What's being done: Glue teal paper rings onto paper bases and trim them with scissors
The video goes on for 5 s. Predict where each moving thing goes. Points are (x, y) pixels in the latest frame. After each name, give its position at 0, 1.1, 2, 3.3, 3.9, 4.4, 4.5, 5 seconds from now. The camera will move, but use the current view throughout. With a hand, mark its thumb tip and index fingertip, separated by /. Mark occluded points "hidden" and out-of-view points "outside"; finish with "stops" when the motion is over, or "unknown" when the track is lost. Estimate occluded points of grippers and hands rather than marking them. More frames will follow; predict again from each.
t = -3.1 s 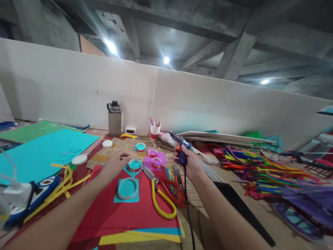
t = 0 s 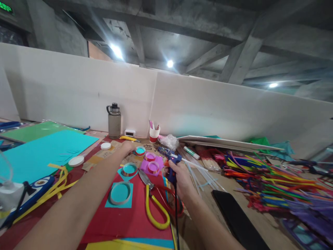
blue hot glue gun: (171, 158) (162, 165) (153, 170) (158, 168) (158, 168) (152, 173) (152, 173) (156, 170)
teal paper ring with round base: hidden (139, 158) (139, 166) stops
right hand: (168, 160)/(170, 164) (158, 171)/(155, 169) (152, 177)/(150, 170) (156, 175)/(155, 170) (155, 175)/(154, 170) (150, 180)/(149, 171) (150, 180)/(149, 172) (153, 177)/(152, 170)

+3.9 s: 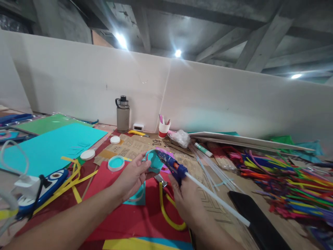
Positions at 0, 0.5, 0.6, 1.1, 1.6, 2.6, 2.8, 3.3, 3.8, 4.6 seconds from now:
blue hot glue gun: (172, 165) (166, 171) (166, 170) (170, 167) (169, 168) (172, 166) (170, 169) (173, 166) (169, 168) (171, 166)
right hand: (170, 173)/(168, 167) (165, 178)/(163, 168) (165, 178)/(162, 169) (168, 175)/(166, 167) stops

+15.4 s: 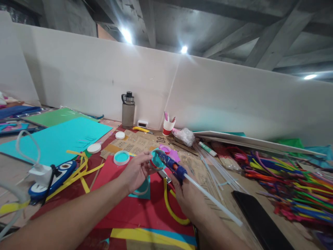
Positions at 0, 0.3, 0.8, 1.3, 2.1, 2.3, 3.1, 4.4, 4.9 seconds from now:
blue hot glue gun: (174, 166) (171, 167) (170, 168) (168, 166) (166, 168) (168, 166) (167, 167) (163, 172) (165, 169)
right hand: (173, 173)/(172, 165) (171, 175)/(170, 167) (175, 176)/(171, 164) (175, 176)/(171, 164) (173, 177)/(169, 165) (175, 177)/(172, 161) (175, 177)/(170, 165) (174, 180)/(166, 168) (176, 178)/(168, 167)

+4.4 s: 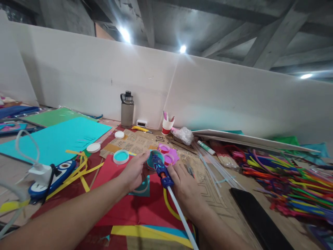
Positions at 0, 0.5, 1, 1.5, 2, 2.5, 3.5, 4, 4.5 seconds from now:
blue hot glue gun: (162, 171) (164, 167) (160, 173) (163, 168) (161, 172) (162, 169) (166, 167) (171, 163) (194, 156)
teal paper ring with round base: (155, 160) (151, 156) (154, 159) (150, 157) (152, 161) (149, 158) (148, 154) (141, 150) hidden
left hand: (151, 151)/(156, 154) (149, 150)/(152, 153) (151, 150)/(155, 152) (148, 149)/(152, 148) (149, 149)/(159, 151) (147, 148)/(154, 149) (148, 147)/(153, 146) (140, 140)/(143, 142) unknown
right hand: (173, 178)/(165, 166) (176, 177)/(167, 165) (172, 179)/(164, 168) (174, 178)/(167, 165) (171, 180)/(163, 168) (173, 177)/(166, 165) (168, 175)/(165, 166) (168, 172)/(167, 163) (187, 159)/(188, 161)

